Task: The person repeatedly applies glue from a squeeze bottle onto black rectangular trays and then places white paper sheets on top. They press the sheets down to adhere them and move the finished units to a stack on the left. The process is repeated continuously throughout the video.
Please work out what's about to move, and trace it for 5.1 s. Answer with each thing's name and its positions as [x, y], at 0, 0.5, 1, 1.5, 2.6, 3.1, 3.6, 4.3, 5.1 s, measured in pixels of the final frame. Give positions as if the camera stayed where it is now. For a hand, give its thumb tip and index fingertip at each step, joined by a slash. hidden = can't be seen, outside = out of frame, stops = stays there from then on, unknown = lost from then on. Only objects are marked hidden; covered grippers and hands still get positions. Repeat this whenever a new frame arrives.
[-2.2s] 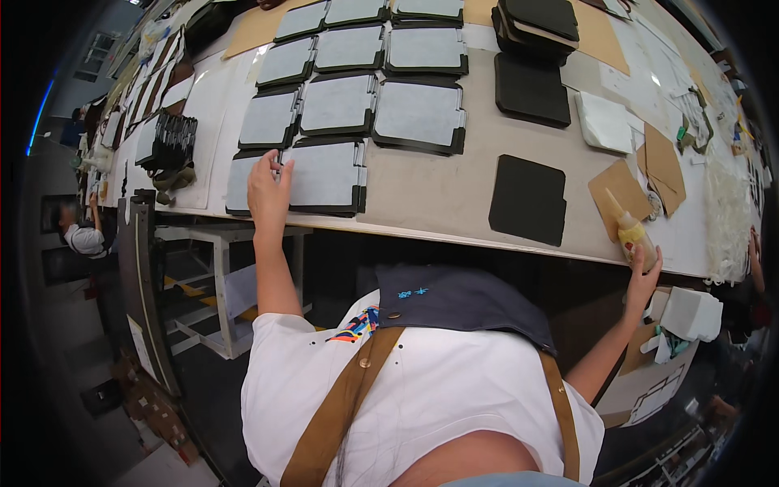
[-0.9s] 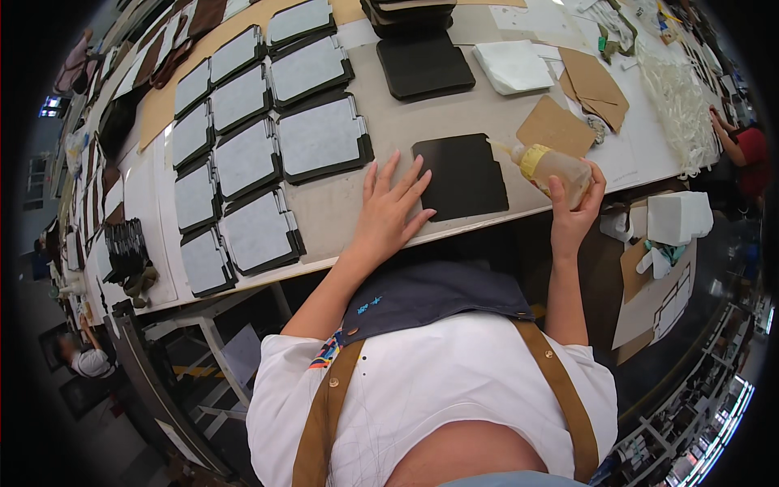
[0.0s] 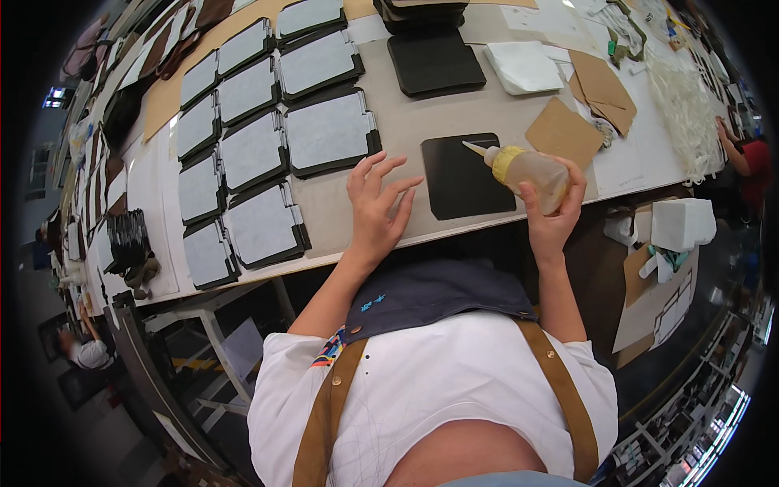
glue squeeze bottle with yellow cap: [529, 174] [477, 169] [479, 131] [483, 153] [570, 126] [574, 142] [580, 150] [580, 161] [584, 244]
left hand: [407, 191]/[418, 180] [403, 189]/[413, 180] [400, 186]/[407, 177] [397, 185]/[407, 177] stops
right hand: [520, 182]/[556, 159] [484, 182]/[519, 143] [502, 141]/[517, 91] [506, 163]/[511, 110] [581, 128]/[587, 100] [583, 145]/[589, 110] [588, 154]/[596, 118] [584, 168]/[591, 126] [590, 253]/[608, 232]

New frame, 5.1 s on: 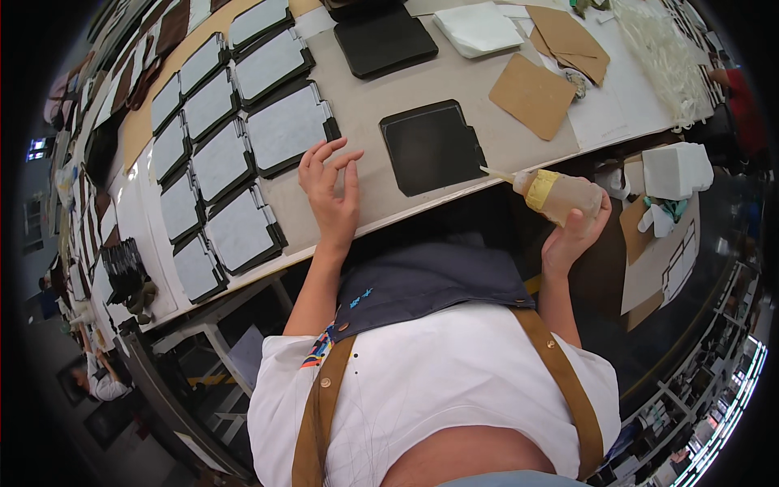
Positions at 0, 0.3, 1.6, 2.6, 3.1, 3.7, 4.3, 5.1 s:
glue squeeze bottle with yellow cap: [561, 198] [548, 203] [580, 132] stops
white paper sheet: [477, 28] [477, 28] [477, 28] [470, 30] [507, 4] [421, 138] [443, 162] [432, 145]
right hand: [576, 210]/[594, 186] [554, 218]/[587, 194] [600, 136]/[617, 138] [485, 27]/[487, 30] [516, 32]/[516, 32] [453, 121]/[453, 97] [470, 145]/[471, 145] [459, 128]/[468, 130]

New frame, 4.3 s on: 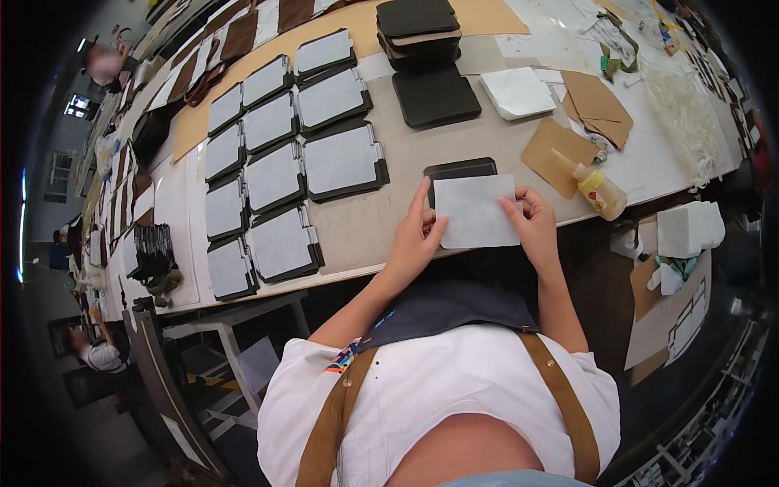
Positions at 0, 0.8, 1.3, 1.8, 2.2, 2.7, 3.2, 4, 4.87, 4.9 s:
black notched rectangular tray: [463, 172] [463, 172] [463, 172] [463, 172] [463, 172] [463, 172] [463, 172] [463, 199] [261, 245] [253, 253]
white paper sheet: [476, 212] [467, 196] [468, 196] [466, 197] [465, 198] [468, 196] [468, 196] [467, 200] [265, 241] [256, 251]
left hand: [444, 214]/[435, 184] [442, 211]/[437, 189] [443, 212]/[437, 189] [442, 213]/[435, 190] [439, 216]/[430, 189] [458, 218]/[452, 175] [440, 241]/[451, 209] [422, 222]/[423, 198] [242, 238]/[246, 237] [232, 247]/[236, 246]
right hand: [501, 199]/[502, 200] [493, 183]/[500, 185] [493, 187]/[500, 179] [495, 192]/[496, 177] [499, 201]/[499, 181] [480, 220]/[490, 169] [474, 261]/[476, 215] [490, 166]/[487, 160] [622, 182]/[638, 175] [623, 184]/[639, 177]

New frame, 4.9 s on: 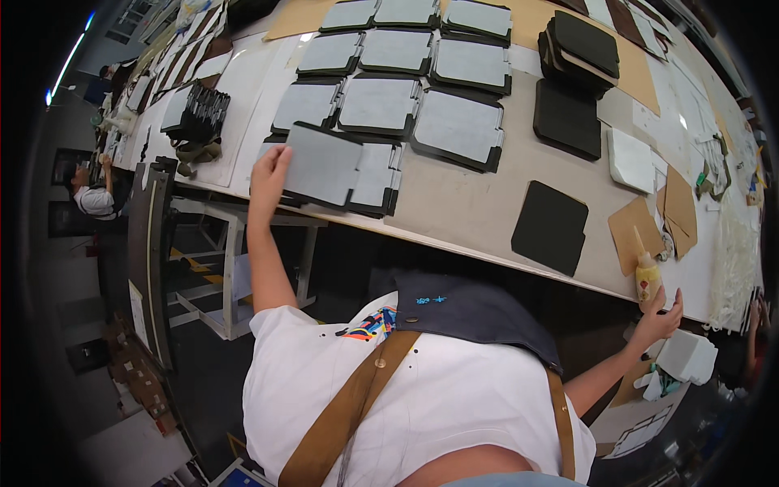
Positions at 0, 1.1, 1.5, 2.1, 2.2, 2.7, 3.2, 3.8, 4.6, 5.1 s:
glue squeeze bottle with yellow cap: [648, 279] [632, 272] [619, 269] [616, 266] [612, 265] [589, 249] [599, 222] [595, 202] [650, 239] [642, 228]
black notched rectangular tray: [320, 167] [286, 171] stops
white paper sheet: [320, 166] [284, 169] stops
left hand: [294, 150]/[297, 151] [487, 210]/[505, 187] [502, 262]/[529, 229] unknown
right hand: [665, 287]/[679, 289] [639, 282]/[659, 281] [616, 273]/[646, 278] [614, 270]/[644, 275] [610, 268]/[642, 273] [579, 251]/[622, 248] [598, 229]/[633, 210] [601, 210]/[623, 178] [670, 255]/[660, 225] [655, 233]/[666, 217]

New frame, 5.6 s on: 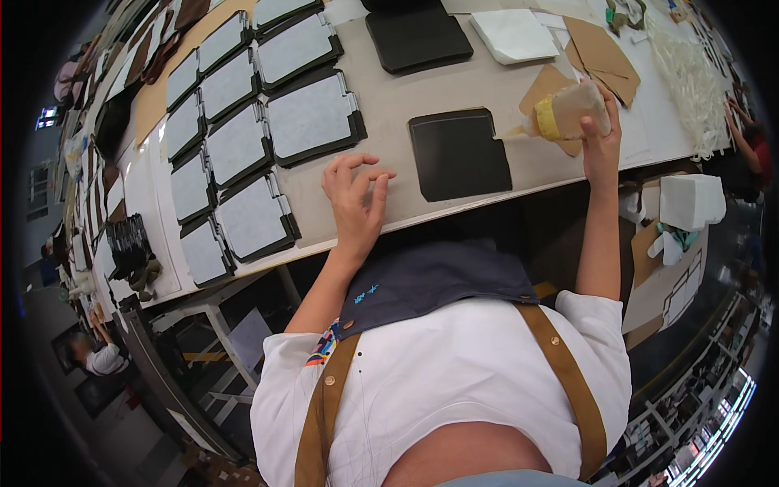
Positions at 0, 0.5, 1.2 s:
glue squeeze bottle with yellow cap: [568, 114] [576, 125] [572, 136]
right hand: [582, 114]/[586, 84] [587, 128]/[593, 93] [582, 143]/[585, 102]

